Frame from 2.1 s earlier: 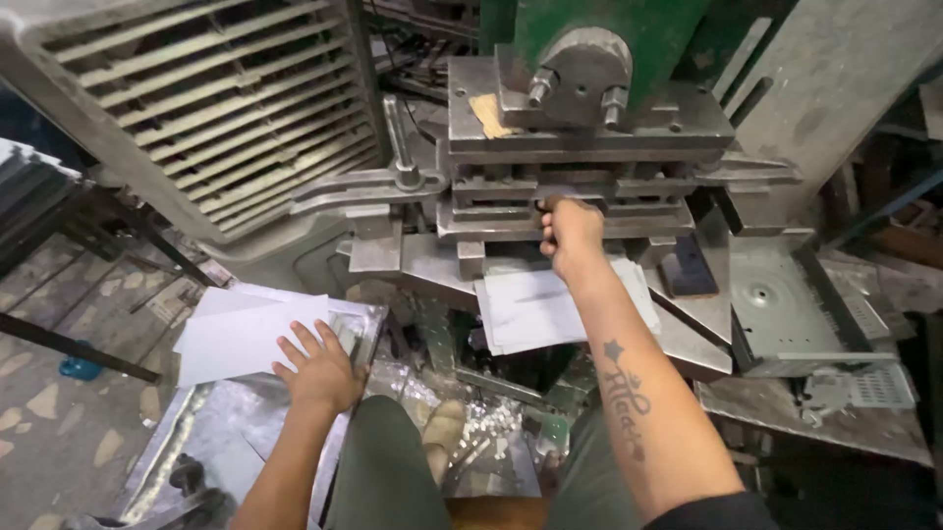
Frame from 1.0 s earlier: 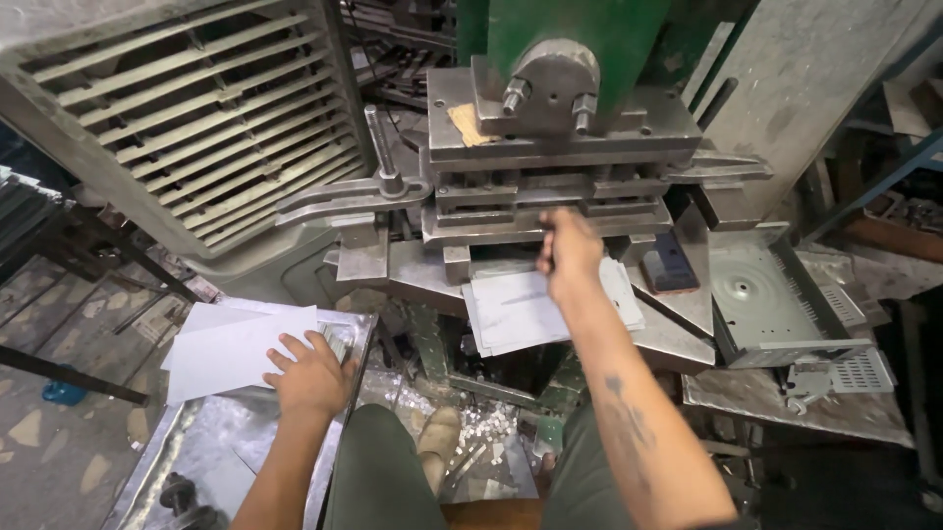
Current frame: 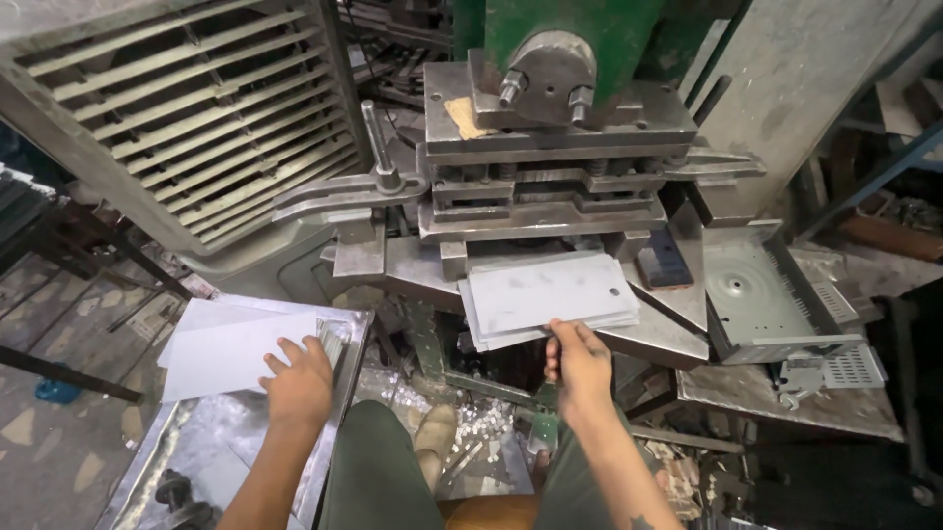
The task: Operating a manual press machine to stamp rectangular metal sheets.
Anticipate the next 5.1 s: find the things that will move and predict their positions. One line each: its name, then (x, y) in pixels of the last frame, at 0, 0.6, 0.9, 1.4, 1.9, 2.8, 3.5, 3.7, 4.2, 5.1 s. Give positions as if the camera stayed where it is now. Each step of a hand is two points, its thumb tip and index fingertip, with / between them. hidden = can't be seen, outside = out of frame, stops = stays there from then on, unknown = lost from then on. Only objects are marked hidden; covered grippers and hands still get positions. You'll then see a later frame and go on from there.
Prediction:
grey rectangular metal sheet: (239, 355) (323, 287) (522, 237) (545, 195) (551, 194) (549, 193) (547, 192) (547, 224) (548, 297) (546, 300)
left hand: (310, 372)/(303, 340) (204, 309)/(213, 304) (433, 247)/(439, 236) (431, 267)/(441, 262) (318, 354)/(288, 346) (325, 390)/(283, 343) (299, 391)/(282, 351) (309, 360)/(288, 368) (264, 410)/(272, 368) (291, 377)/(287, 355)
right hand: (554, 322)/(547, 329) (537, 341)/(522, 350) (530, 287)/(522, 279) (529, 202)/(528, 202) (529, 204)/(527, 204) (546, 196)/(541, 197) (546, 194)/(539, 200) (551, 196)/(548, 194) (556, 332)/(545, 340) (536, 368)/(523, 390)

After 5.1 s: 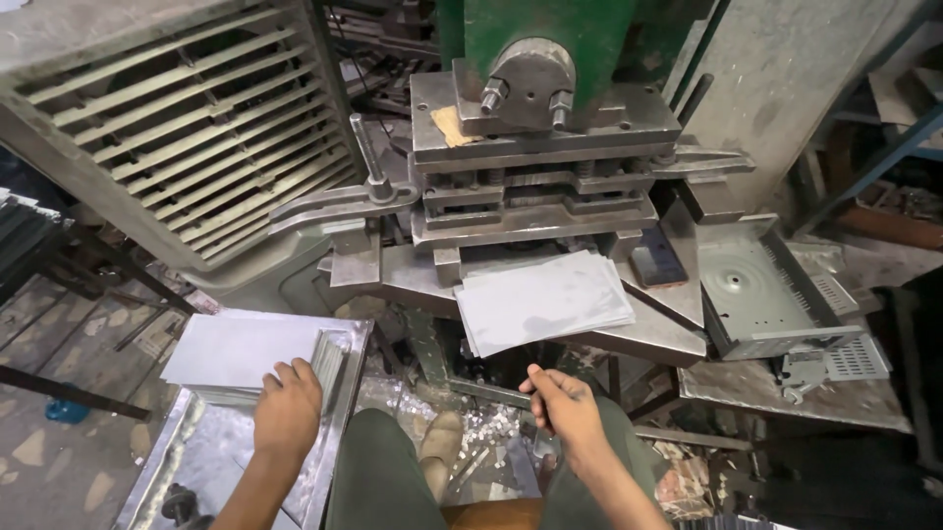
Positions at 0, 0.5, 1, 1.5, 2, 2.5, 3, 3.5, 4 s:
grey rectangular metal sheet: (242, 352) (348, 300) (526, 218) (533, 196) (538, 200) (539, 198) (544, 228) (541, 299) (541, 299)
grey rectangular metal sheet: hidden (252, 350) (252, 350) (252, 350) (252, 350) (244, 352) (216, 344) (472, 260) (542, 199)
left hand: (294, 388)/(289, 366) (225, 310)/(233, 304) (430, 228)/(448, 239) (334, 327)/(348, 324) (286, 352)/(268, 347) (303, 403)/(278, 380) (167, 372)/(163, 362) (374, 293)/(392, 279) (420, 247)/(439, 249)
right hand: (536, 369)/(523, 392) (512, 368)/(499, 387) (522, 231)/(516, 235) (535, 204)/(531, 207) (537, 204)/(529, 206) (537, 202)/(529, 205) (545, 257)/(543, 271) (519, 317)/(513, 319) (518, 202)/(515, 204)

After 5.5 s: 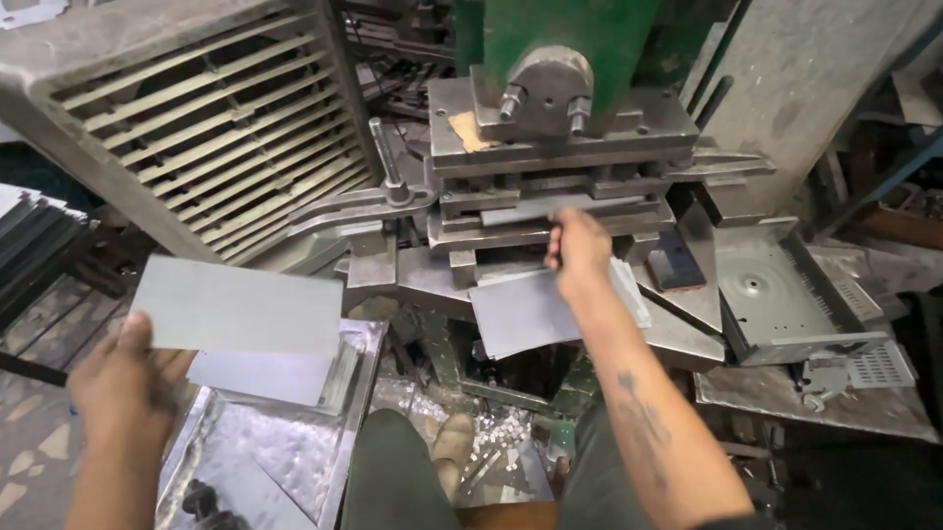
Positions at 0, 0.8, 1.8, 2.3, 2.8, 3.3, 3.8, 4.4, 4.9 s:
grey rectangular metal sheet: (560, 211) (562, 309) (562, 309) (562, 309) (562, 309) hidden hidden hidden hidden
grey rectangular metal sheet: (239, 306) (554, 226) (557, 205) (562, 204) (567, 249) (563, 303) stops
grey rectangular metal sheet: (262, 371) (262, 371) (270, 357) (274, 361) (266, 362) (486, 268) (557, 200) stops
left hand: (133, 320)/(140, 321) (472, 238)/(477, 239) (351, 400)/(303, 369) (340, 411)/(308, 384) (301, 407)/(302, 367) (397, 278)/(407, 275) (456, 246)/(473, 251) (298, 322)/(273, 328) (338, 400)/(307, 376)
right hand: (560, 214)/(554, 215) (552, 248)/(543, 254) (560, 203)/(551, 207) (559, 205)/(554, 211) (569, 280)/(558, 282) (536, 347)/(525, 327) (526, 211)/(527, 213) (557, 207)/(552, 210) (563, 203)/(552, 209)

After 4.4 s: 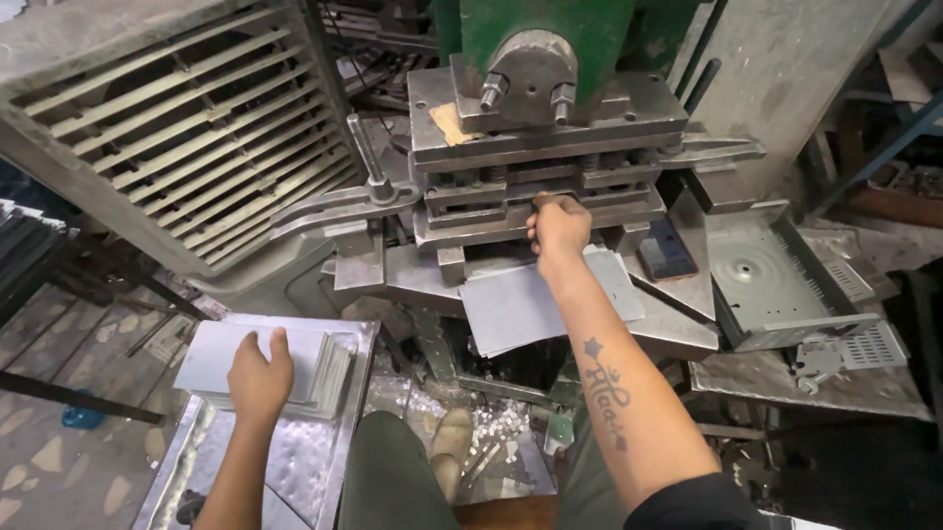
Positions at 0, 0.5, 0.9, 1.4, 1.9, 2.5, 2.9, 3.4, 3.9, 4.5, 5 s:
grey rectangular metal sheet: (542, 194) (543, 194) (546, 206) (546, 300) (546, 300) (546, 300) (546, 300) (546, 300) hidden hidden hidden
grey rectangular metal sheet: (249, 362) (257, 366) (256, 369) (228, 351) (535, 227) (539, 195) (542, 193) (548, 243) (555, 297) stops
grey rectangular metal sheet: hidden hidden hidden (265, 358) (265, 358) (265, 358) (265, 358) (255, 361) (292, 360) (494, 252) (552, 195)
left hand: (280, 329)/(256, 336) (326, 407)/(292, 384) (313, 414)/(291, 387) (168, 356)/(169, 373) (452, 242)/(463, 241) (329, 319)/(340, 315) (328, 380)/(284, 361) (314, 365)/(291, 392) (355, 400)/(326, 373) (374, 276)/(389, 272) (411, 264)/(428, 264)
right hand: (540, 200)/(535, 204) (546, 197)/(536, 203) (544, 215)/(546, 206) (558, 344)/(542, 370) (536, 260)/(526, 267) (539, 199)/(537, 198) (546, 194)/(536, 200) (553, 198)/(547, 198) (571, 338)/(561, 342) (515, 327)/(505, 310) (520, 200)/(517, 203)

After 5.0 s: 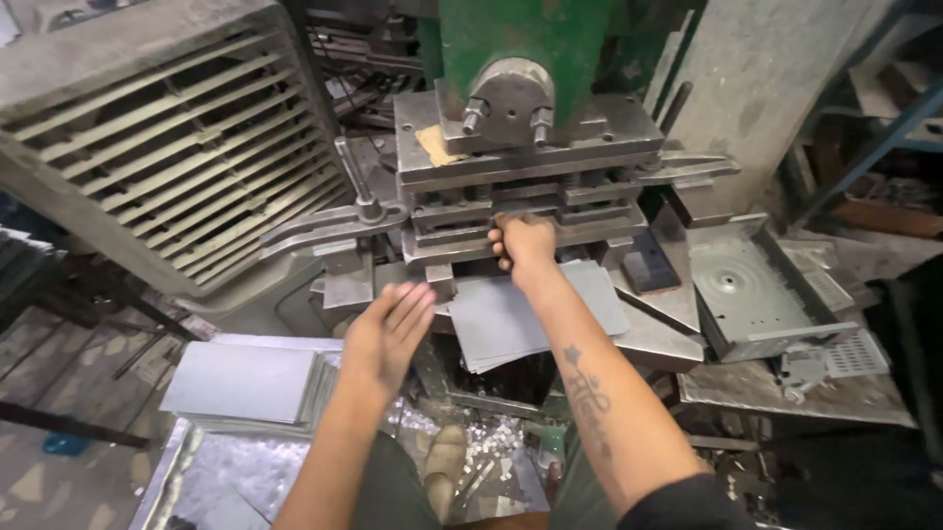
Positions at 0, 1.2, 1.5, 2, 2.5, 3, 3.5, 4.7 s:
grey rectangular metal sheet: (526, 215) (524, 212) (525, 213) (527, 215) (532, 304) (536, 316) stops
grey rectangular metal sheet: (239, 381) (236, 380) (239, 385) (242, 385) (215, 381) (491, 280) (524, 215) (522, 210)
left hand: (391, 284)/(409, 283) (305, 386)/(258, 372) (324, 418)/(282, 388) (323, 418)/(287, 390) (260, 397)/(243, 388) (404, 300)/(413, 291) (362, 295)/(378, 291) (306, 425)/(260, 403)
right hand: (500, 218)/(497, 221) (526, 214)/(517, 216) (525, 217)/(516, 216) (528, 219)/(521, 218) (540, 339)/(533, 341) (504, 338)/(498, 311) (500, 228)/(496, 231) (524, 212)/(511, 220)

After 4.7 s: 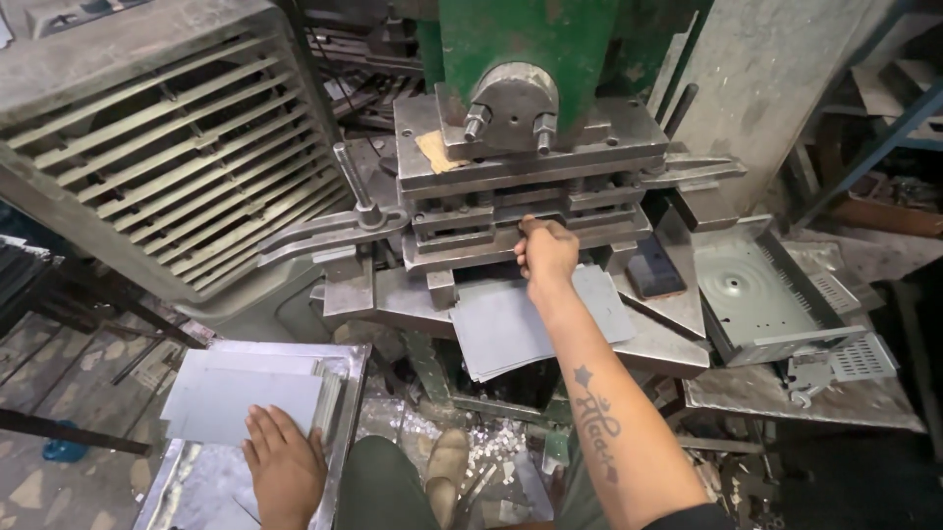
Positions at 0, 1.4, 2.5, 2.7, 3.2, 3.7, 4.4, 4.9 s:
grey rectangular metal sheet: (530, 218) (536, 323) (536, 323) (536, 323) (536, 323) (536, 323) (536, 323) hidden
grey rectangular metal sheet: (243, 405) (416, 326) (531, 216) (529, 221) (530, 220) (538, 221) (535, 234) (541, 320)
grey rectangular metal sheet: hidden (237, 391) (237, 391) (237, 391) (237, 391) (237, 391) (249, 406) (185, 381)
left hand: (315, 433)/(270, 412) (325, 349)/(332, 349) (260, 355)/(270, 350) (257, 388)/(270, 381) (276, 414)/(293, 408) (259, 388)/(259, 386) (309, 437)/(283, 411) (92, 412)/(104, 422)
right hand: (532, 218)/(520, 227) (513, 373)/(510, 363) (526, 226)/(519, 225) (529, 221)/(520, 224) (508, 223)/(504, 224) (533, 220)/(527, 221) (533, 247)/(534, 247) (557, 364)/(549, 392)

